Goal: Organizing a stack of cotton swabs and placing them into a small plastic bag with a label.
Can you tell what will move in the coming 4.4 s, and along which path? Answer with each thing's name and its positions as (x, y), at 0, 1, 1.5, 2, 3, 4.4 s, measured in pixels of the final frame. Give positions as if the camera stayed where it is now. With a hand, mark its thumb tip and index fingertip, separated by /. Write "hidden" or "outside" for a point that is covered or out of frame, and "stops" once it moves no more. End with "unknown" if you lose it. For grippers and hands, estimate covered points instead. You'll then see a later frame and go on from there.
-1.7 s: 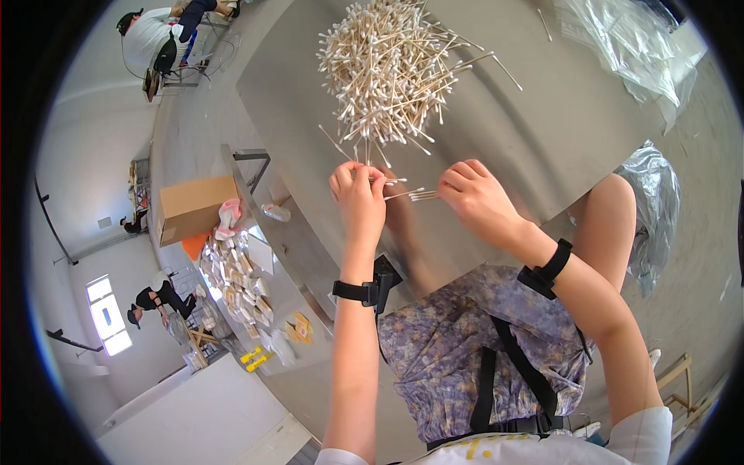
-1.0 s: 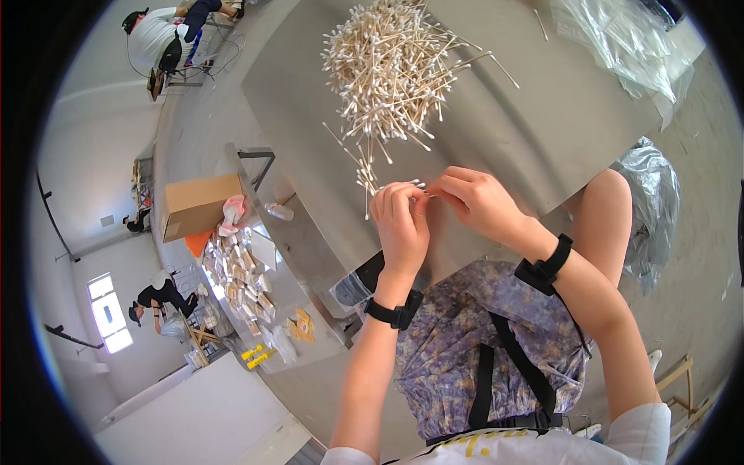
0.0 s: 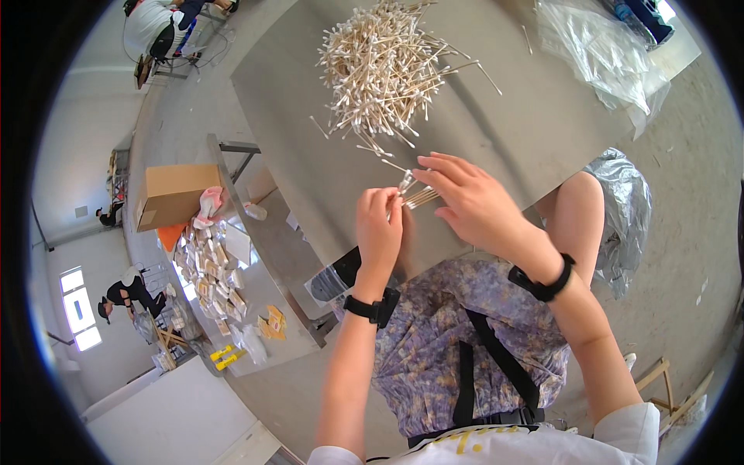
bundle of cotton swabs: (420, 196) (403, 202) (420, 201) (401, 213) (404, 222) (420, 205)
left hand: (400, 201)/(394, 191) (391, 217)/(389, 207) (368, 213)/(366, 207) (375, 165)/(372, 141) (376, 222)/(375, 215) (451, 225)/(390, 186)
right hand: (452, 206)/(430, 177) (432, 197)/(421, 188) (447, 192)/(441, 189) (426, 208)/(411, 194) (421, 221)/(411, 206) (452, 173)/(446, 157)

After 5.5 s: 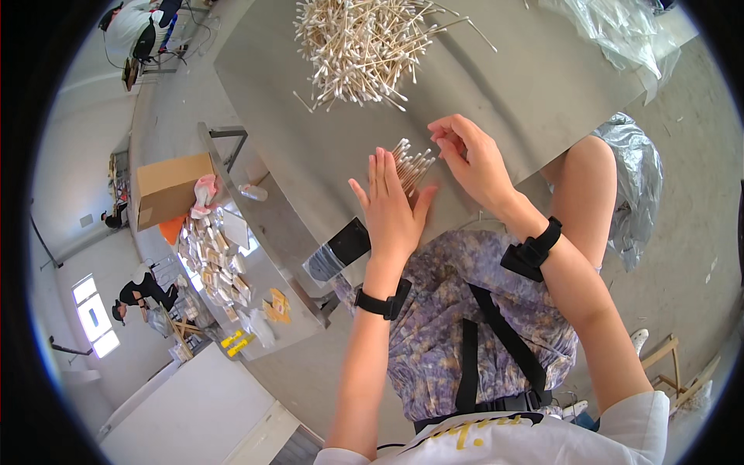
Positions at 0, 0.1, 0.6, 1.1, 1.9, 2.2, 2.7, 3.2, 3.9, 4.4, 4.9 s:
bundle of cotton swabs: (408, 169) (410, 174) (417, 172) (414, 185) (414, 185) (407, 187) (406, 180) (415, 178) (416, 174) (418, 174) hidden
left hand: (435, 190)/(381, 152) (436, 200)/(382, 162) (453, 176)/(389, 156) (375, 195)/(343, 172) (383, 203)/(345, 179) (423, 213)/(367, 174) (367, 190)/(358, 161) (413, 184)/(369, 154) (457, 198)/(400, 162) (458, 197)/(400, 161) unknown
right hand: (444, 140)/(435, 128) (445, 140)/(435, 127) (444, 140)/(435, 126) (447, 133)/(441, 119) (444, 141)/(428, 120) (450, 128)/(435, 111) (423, 153)/(412, 127) (438, 135)/(422, 115) (453, 175)/(449, 178) (455, 177)/(450, 183) (455, 173)/(446, 177)

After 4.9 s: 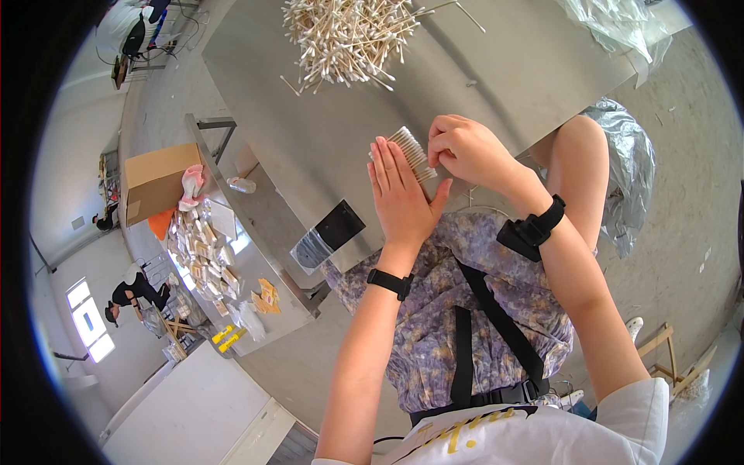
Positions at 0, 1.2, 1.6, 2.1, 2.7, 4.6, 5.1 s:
right hand: (446, 154)/(437, 158) (445, 144)/(429, 144) (441, 143)/(428, 143) (443, 143)/(427, 142) (445, 159)/(442, 166) (442, 148)/(434, 153) (441, 144)/(428, 146)

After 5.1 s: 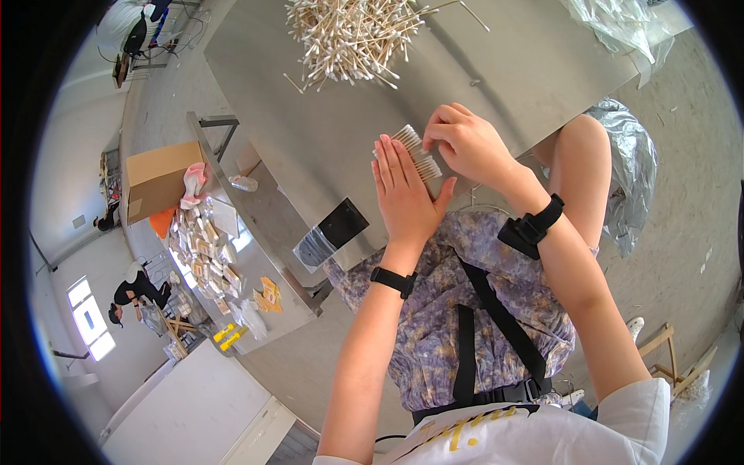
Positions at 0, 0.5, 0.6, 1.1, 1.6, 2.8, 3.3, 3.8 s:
bundle of cotton swabs: (413, 155) (412, 155) (413, 155) (417, 159) (416, 168) (420, 172) stops
few loose cotton swabs: hidden hidden hidden (402, 134) (406, 98) stops
right hand: (445, 143)/(432, 145) (443, 141)/(427, 139) (438, 140)/(427, 140) (433, 138)/(424, 138) (433, 110)/(426, 103) (518, 180)/(524, 178) (489, 184)/(488, 174) (425, 160)/(426, 157)

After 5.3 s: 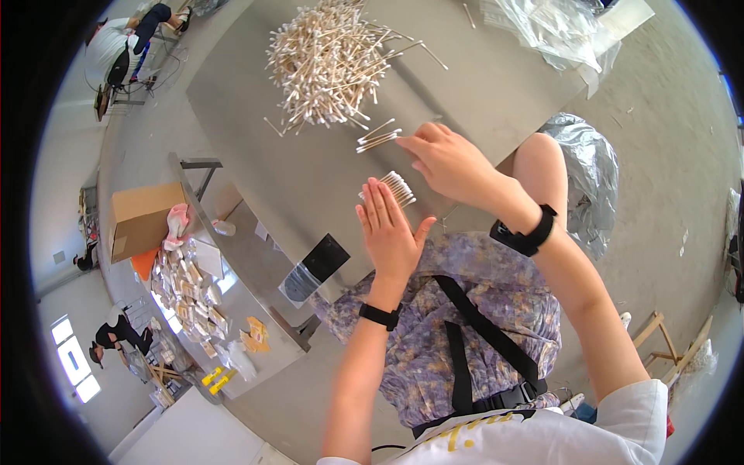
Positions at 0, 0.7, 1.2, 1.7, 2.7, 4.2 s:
bundle of cotton swabs: (393, 192) (393, 193) (395, 191) (393, 192) (388, 195) (342, 238)
right hand: (420, 165)/(406, 143) (412, 180)/(388, 171) (398, 166)/(391, 161) (453, 145)/(452, 139) (407, 148)/(392, 138) (335, 216)/(314, 194)

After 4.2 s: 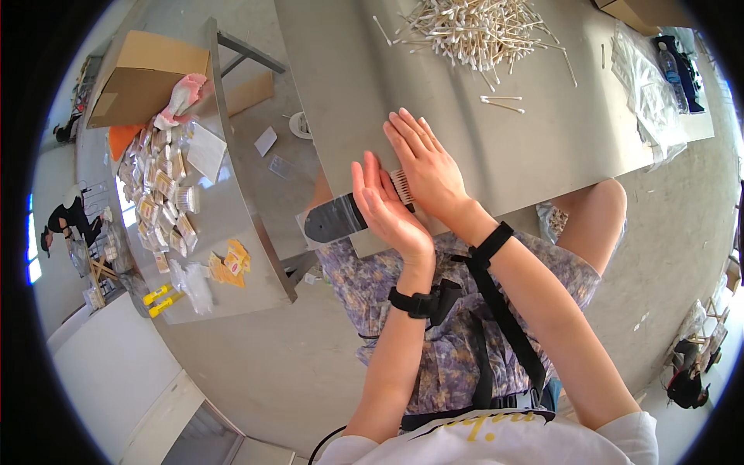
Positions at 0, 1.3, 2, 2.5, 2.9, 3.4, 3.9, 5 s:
bundle of cotton swabs: (407, 186) (405, 188) (373, 203) (372, 204) (372, 204) (346, 215) stops
small clear plastic bag: (329, 221) (329, 221) (330, 222) (340, 218) stops
left hand: (359, 190)/(354, 160) (365, 177)/(367, 146) (354, 235)/(335, 189) (356, 230)/(345, 192) (360, 230)/(348, 194) (364, 228)/(344, 190) (291, 220)/(274, 207) (232, 258)/(229, 264)
right hand: (401, 158)/(390, 124) (397, 163)/(387, 130) (368, 173)/(357, 141) unknown

